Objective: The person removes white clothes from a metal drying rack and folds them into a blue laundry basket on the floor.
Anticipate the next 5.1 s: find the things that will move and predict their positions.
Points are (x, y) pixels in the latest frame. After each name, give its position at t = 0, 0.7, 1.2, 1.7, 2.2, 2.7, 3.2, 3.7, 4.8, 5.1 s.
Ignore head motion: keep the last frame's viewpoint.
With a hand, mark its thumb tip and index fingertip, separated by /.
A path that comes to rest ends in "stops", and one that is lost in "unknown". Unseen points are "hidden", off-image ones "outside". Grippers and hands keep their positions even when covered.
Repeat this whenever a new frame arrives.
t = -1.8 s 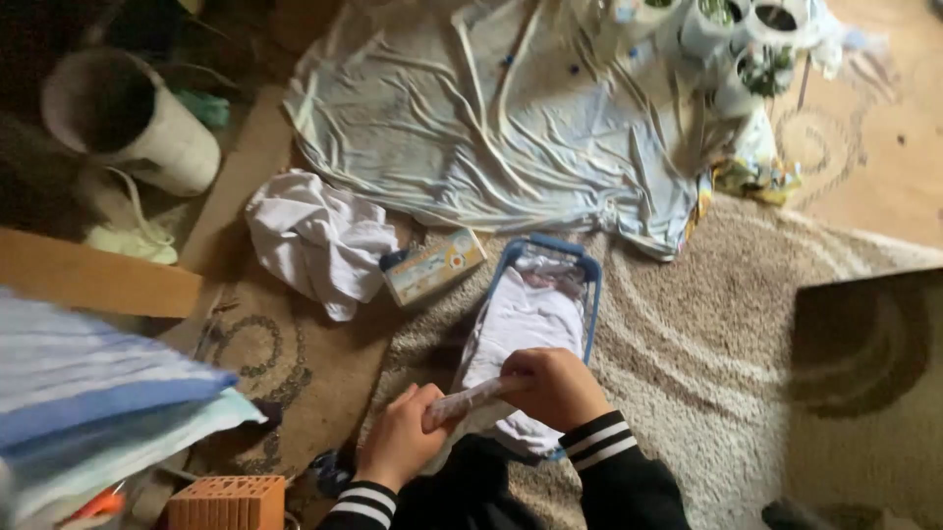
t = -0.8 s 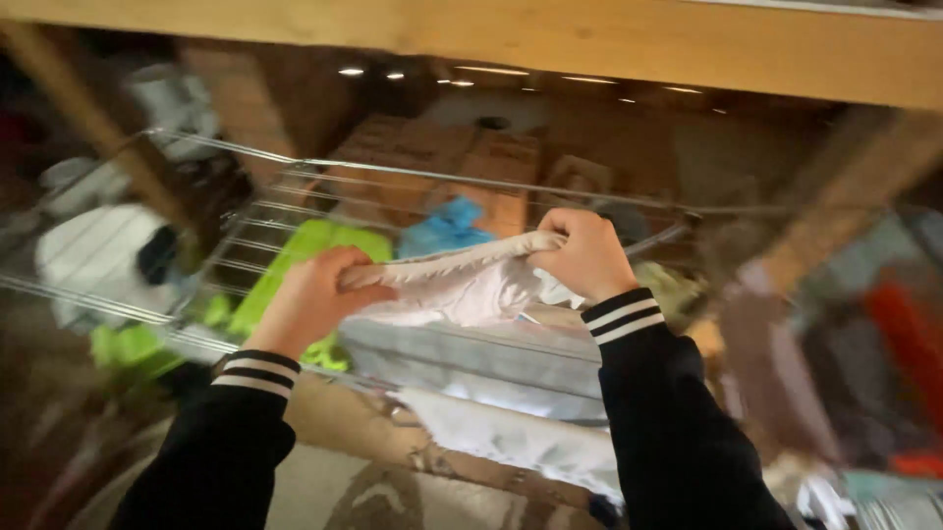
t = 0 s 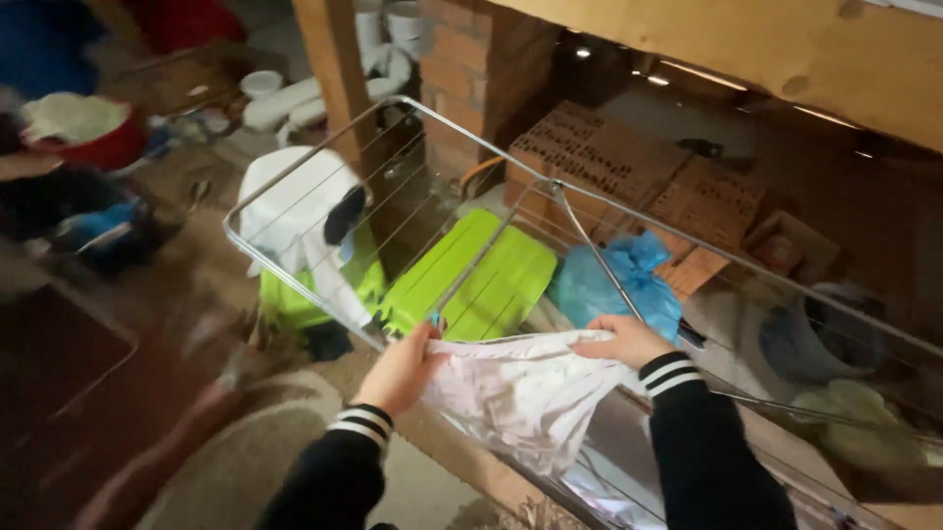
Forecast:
white underwear: (528, 390) (535, 362) (507, 373) (507, 373) (507, 373) (507, 373) (501, 377) (468, 326) (387, 278) (376, 272)
pale pink underwear: (460, 383) (471, 350) (460, 248) (439, 285) (434, 299) (434, 281) (440, 293) stops
left hand: (449, 356)/(441, 338) (466, 308)/(473, 303) (389, 257)/(391, 247) (390, 315)/(380, 325) (386, 348)/(383, 342) (378, 315)/(371, 327) (457, 343)/(450, 332) (457, 284)/(447, 287) (361, 303)/(357, 309) (324, 306)/(313, 306)
right hand: (573, 353)/(584, 339) (607, 333)/(621, 330) (547, 228)/(539, 205) (489, 247)/(479, 242) (454, 265)/(446, 250) (528, 353)/(541, 342) (531, 366)/(534, 336) (510, 352)/(510, 331) (449, 259)/(438, 250) (461, 231)/(451, 220)

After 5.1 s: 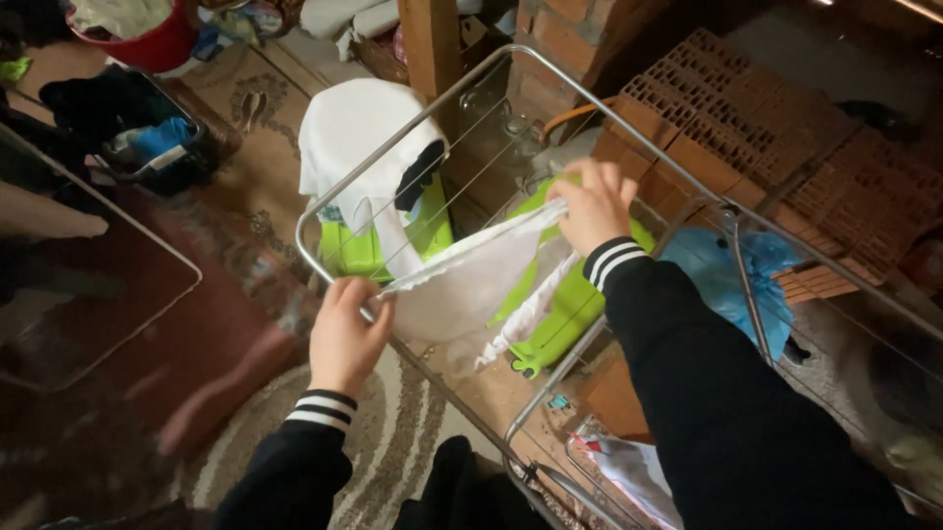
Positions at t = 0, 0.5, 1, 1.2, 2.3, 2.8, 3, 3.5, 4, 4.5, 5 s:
white underwear: (464, 280) (505, 287) (521, 292) stops
brown clothespin: hidden hidden hidden hidden (593, 445) (577, 344) (566, 337) (538, 322) stops
teal clothespin: (558, 402) (558, 402) (558, 402) (558, 402) (558, 402) (558, 402) (558, 402) (558, 402) (574, 412) (587, 422) (644, 426)
left hand: (393, 304)/(379, 299) (439, 355)/(434, 358) (543, 392)/(550, 383) (574, 436)/(580, 404) (545, 411)/(550, 402) (501, 357)/(505, 338) (494, 365)/(507, 352) (556, 418)/(567, 389) (560, 404)/(566, 375) (559, 421)/(561, 399) (555, 393)/(559, 380)
right hand: (566, 215)/(556, 200) (527, 247)/(545, 219) (608, 357)/(599, 373) (607, 407)/(595, 429) (596, 407)/(603, 411) (560, 331)/(558, 321) (540, 318)/(535, 313) (540, 330)/(536, 286) (574, 382)/(570, 371) (562, 368)/(561, 366) (602, 358)/(596, 352)

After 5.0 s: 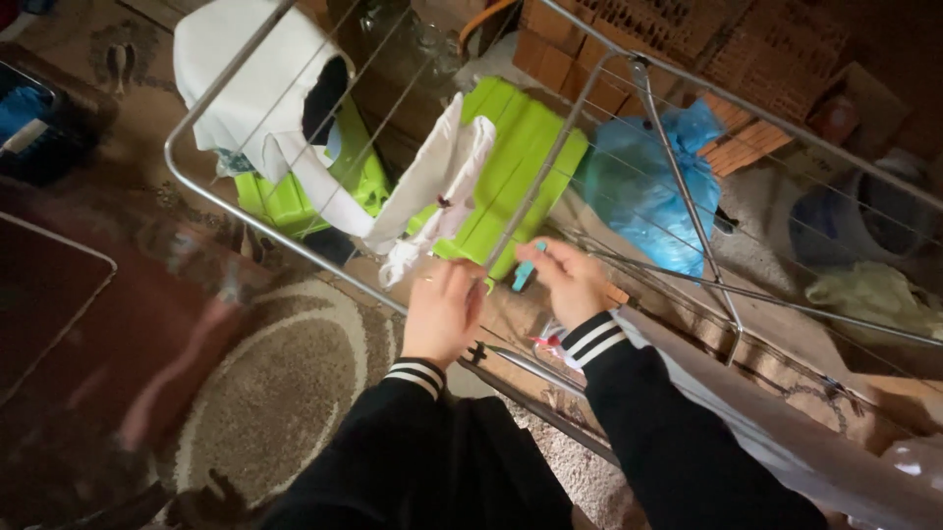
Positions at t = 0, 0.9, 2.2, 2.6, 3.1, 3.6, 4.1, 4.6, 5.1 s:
teal clothespin: (526, 268) (388, 170) hidden hidden hidden hidden hidden hidden hidden
left hand: (481, 288)/(482, 274) (410, 248)/(402, 235) outside outside outside outside outside outside outside
right hand: (518, 243)/(513, 240) (404, 182)/(393, 181) outside outside outside outside outside outside outside

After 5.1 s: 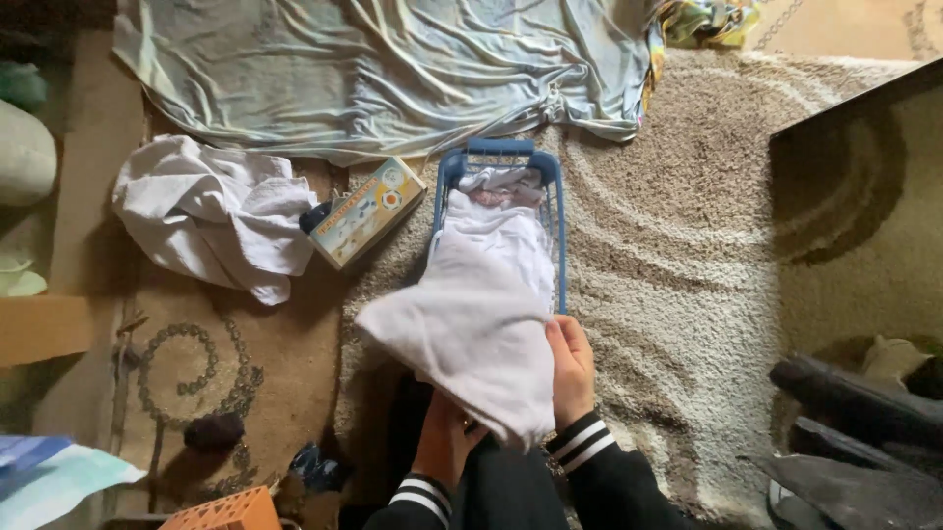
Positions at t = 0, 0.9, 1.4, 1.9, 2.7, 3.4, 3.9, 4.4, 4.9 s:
off-white cloth: (474, 339) outside outside outside hidden hidden hidden hidden hidden
fluffy blue cloth: hidden (386, 367) (434, 278) (512, 278) stops
left hand: (460, 384)/(457, 365) outside outside/(435, 489) outside outside outside unknown
right hand: (553, 324)/(543, 335) outside outside outside unknown

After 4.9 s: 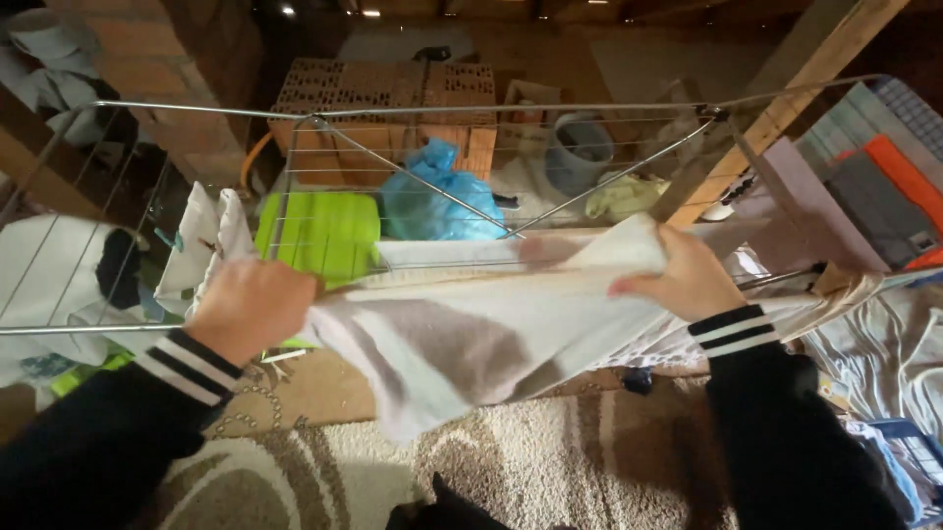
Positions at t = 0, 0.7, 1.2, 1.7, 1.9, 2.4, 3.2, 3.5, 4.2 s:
off-white cloth: (471, 324) (438, 245) (426, 321) (427, 395) (420, 356) (431, 351) (423, 375) (415, 374) hidden
left hand: (295, 294)/(287, 307) (312, 188)/(273, 153) (375, 332)/(382, 343) (371, 352)/(366, 370) (325, 339)/(329, 336) (304, 343)/(315, 363) (289, 370)/(288, 380) (290, 381)/(286, 407) (616, 353)/(635, 348)
right hand: (603, 287)/(644, 229) (587, 188)/(621, 146) (495, 329)/(501, 353) (492, 336)/(534, 340) (534, 315)/(537, 342) (557, 328)/(550, 340) (556, 375)/(555, 372) (558, 382)/(556, 390) (687, 394)/(692, 392)

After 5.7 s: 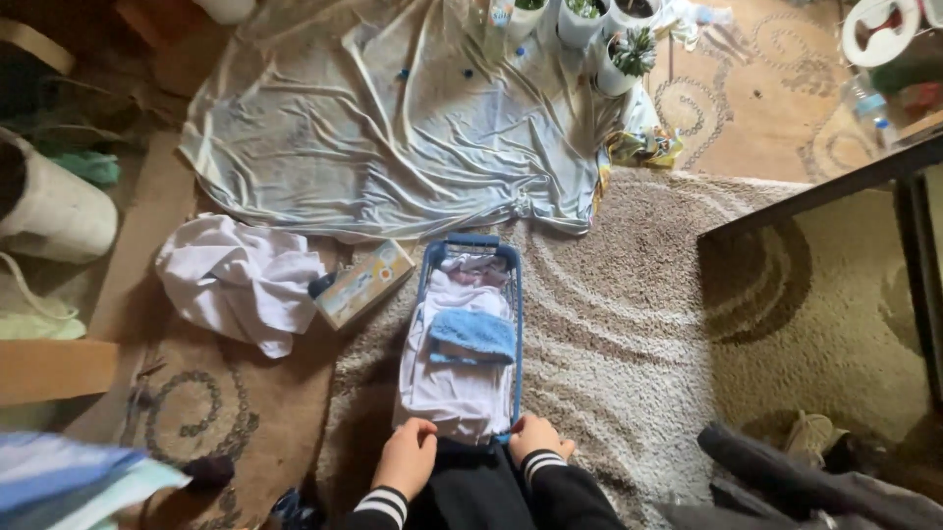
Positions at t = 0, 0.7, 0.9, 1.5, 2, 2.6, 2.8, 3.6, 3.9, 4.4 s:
fluffy blue cloth: (471, 336) (471, 336) (464, 328) (341, 409) outside hidden outside outside outside outside
left hand: (427, 438)/(434, 432) (437, 398)/(442, 400) (431, 401)/(439, 401) (372, 406)/(384, 427) outside outside outside outside outside outside
right hand: (519, 434)/(511, 431) (509, 375)/(504, 364) (488, 361)/(487, 347) (386, 456)/(380, 427) (303, 511)/(252, 489) unknown

